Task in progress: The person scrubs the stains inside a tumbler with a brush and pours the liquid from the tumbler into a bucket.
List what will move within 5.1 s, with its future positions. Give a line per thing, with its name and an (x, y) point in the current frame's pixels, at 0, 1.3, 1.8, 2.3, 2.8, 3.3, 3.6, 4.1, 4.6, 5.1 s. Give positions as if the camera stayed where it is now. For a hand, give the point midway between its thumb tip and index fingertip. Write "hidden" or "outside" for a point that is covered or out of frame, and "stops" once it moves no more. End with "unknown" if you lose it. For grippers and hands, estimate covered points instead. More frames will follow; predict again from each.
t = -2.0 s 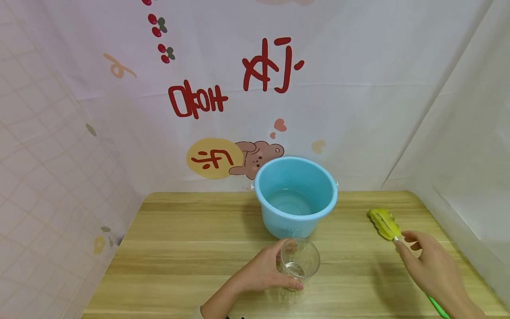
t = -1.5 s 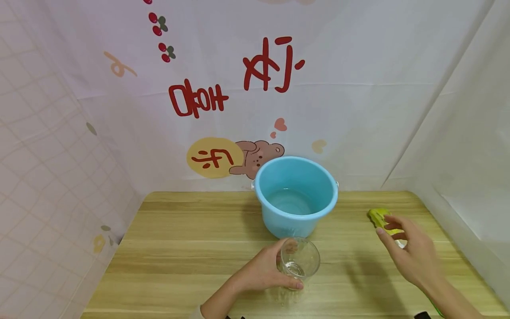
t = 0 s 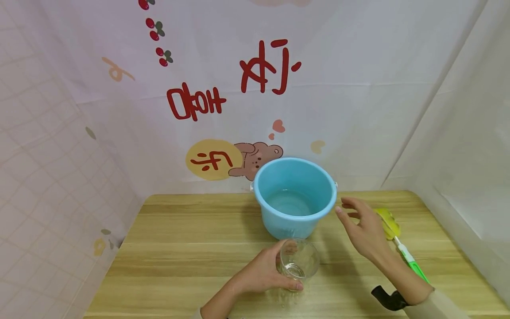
clear glass tumbler: (297, 262) (297, 263) (298, 263) (297, 263) (289, 261) (281, 255) (274, 254) (261, 247) (252, 238) (245, 225)
left hand: (303, 265) (302, 265) (304, 266) (303, 267) (294, 263) (286, 259) (280, 258) (267, 251) (258, 241) (251, 228)
right hand: (340, 205) (330, 200) stops

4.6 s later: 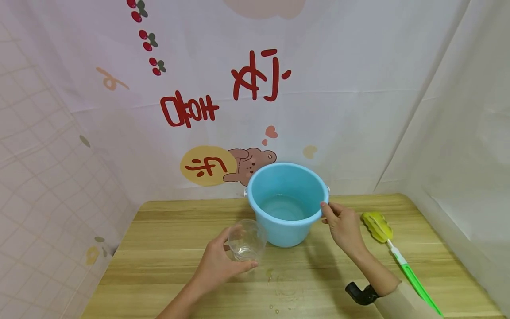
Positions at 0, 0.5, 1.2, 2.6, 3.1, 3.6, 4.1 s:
clear glass tumbler: (245, 242) (238, 230) (232, 212) (229, 189) (238, 181) (244, 179) (249, 179)
left hand: (251, 245) (244, 233) (235, 211) (231, 182) (241, 176) (249, 176) (253, 175)

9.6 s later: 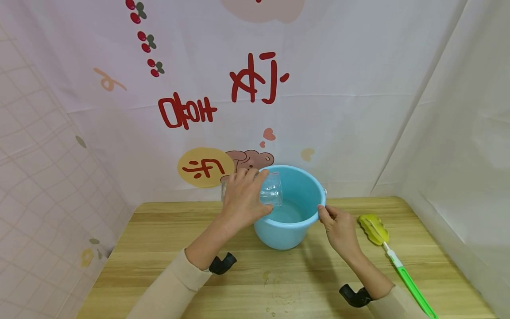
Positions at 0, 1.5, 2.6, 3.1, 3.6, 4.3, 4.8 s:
clear glass tumbler: (261, 189) (262, 189) (263, 190) (262, 189) (257, 187) (253, 188) (246, 191)
left hand: (271, 189) (272, 190) (273, 191) (272, 190) (268, 186) (260, 186) (249, 190)

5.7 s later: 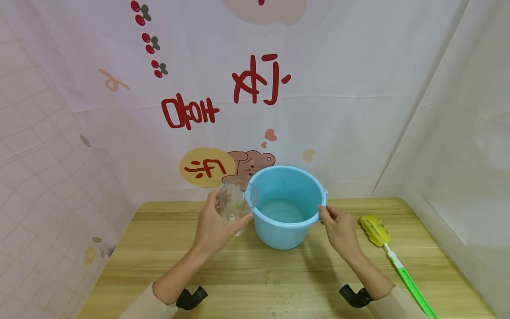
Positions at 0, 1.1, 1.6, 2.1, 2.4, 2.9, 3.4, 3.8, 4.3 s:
clear glass tumbler: (237, 205) (240, 228) (252, 241) (262, 251) (271, 259) (278, 264) (283, 267) (287, 270) (289, 272)
left hand: (239, 203) (246, 227) (256, 241) (266, 252) (274, 261) (282, 266) (285, 268) (289, 271) (292, 273)

